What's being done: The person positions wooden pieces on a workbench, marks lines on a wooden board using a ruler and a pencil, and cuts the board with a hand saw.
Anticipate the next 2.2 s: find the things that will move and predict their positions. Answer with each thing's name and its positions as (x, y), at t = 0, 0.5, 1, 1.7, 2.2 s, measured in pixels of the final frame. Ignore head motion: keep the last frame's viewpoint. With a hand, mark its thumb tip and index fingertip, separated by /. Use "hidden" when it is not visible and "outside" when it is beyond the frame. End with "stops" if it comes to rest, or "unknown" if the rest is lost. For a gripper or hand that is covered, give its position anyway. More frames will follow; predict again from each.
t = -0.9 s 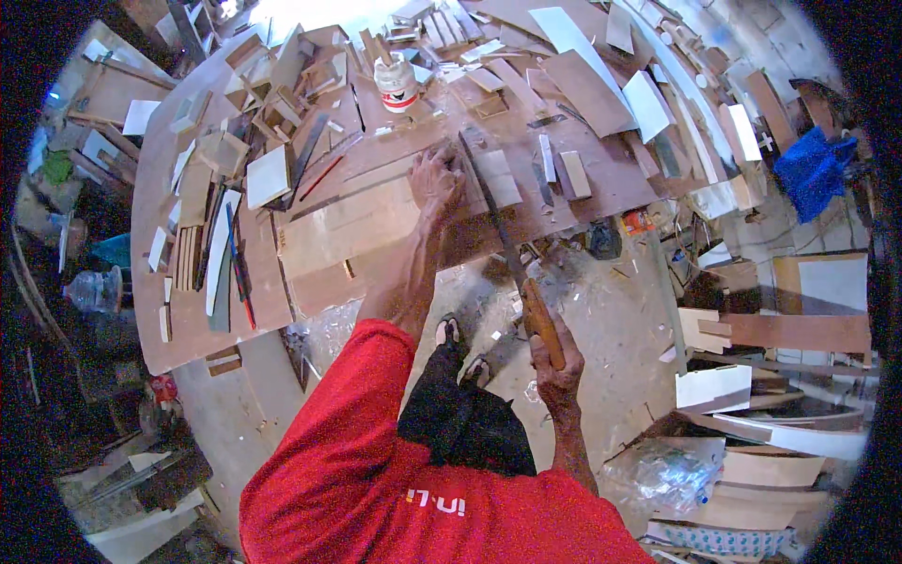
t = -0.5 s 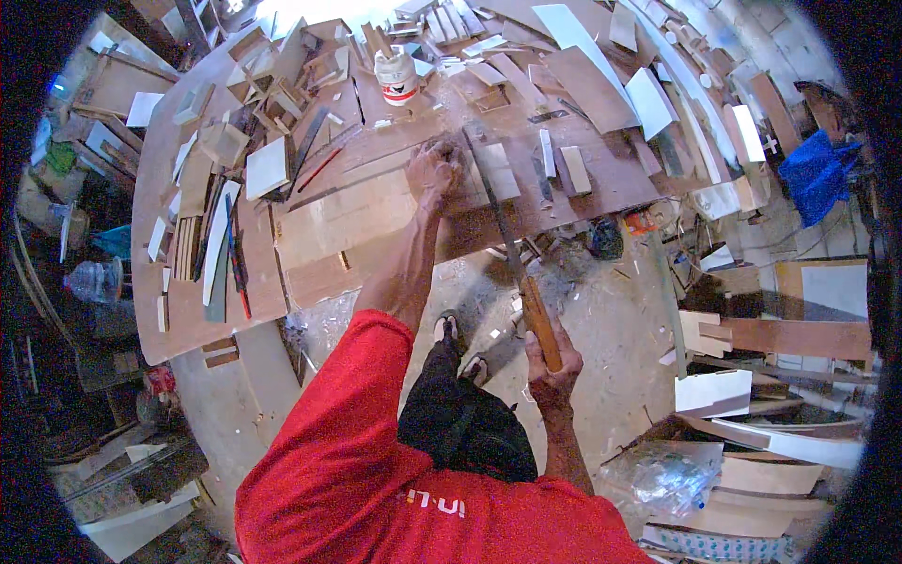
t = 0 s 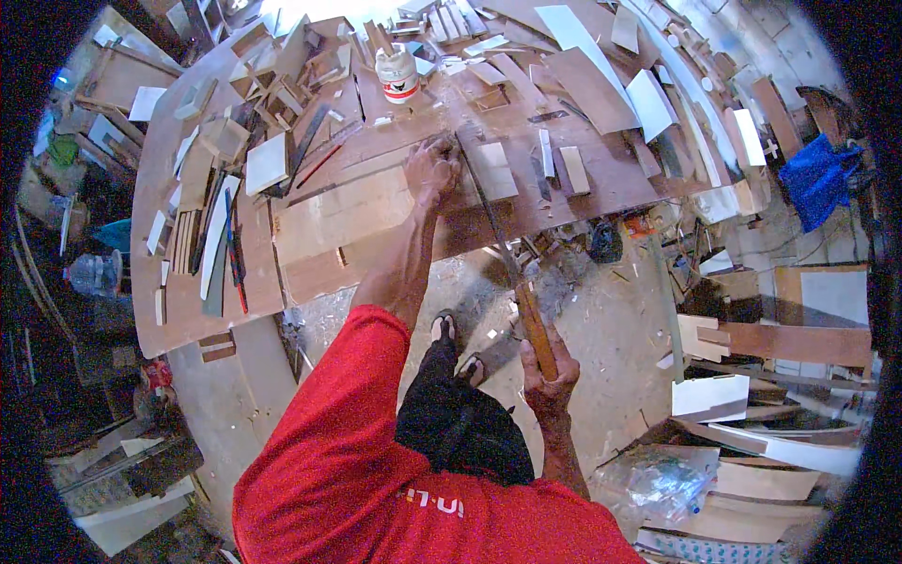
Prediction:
right hand: (527, 345)/(537, 328) (524, 336)/(540, 307) (533, 339)/(550, 312) (527, 343)/(541, 314) (523, 338)/(539, 310)

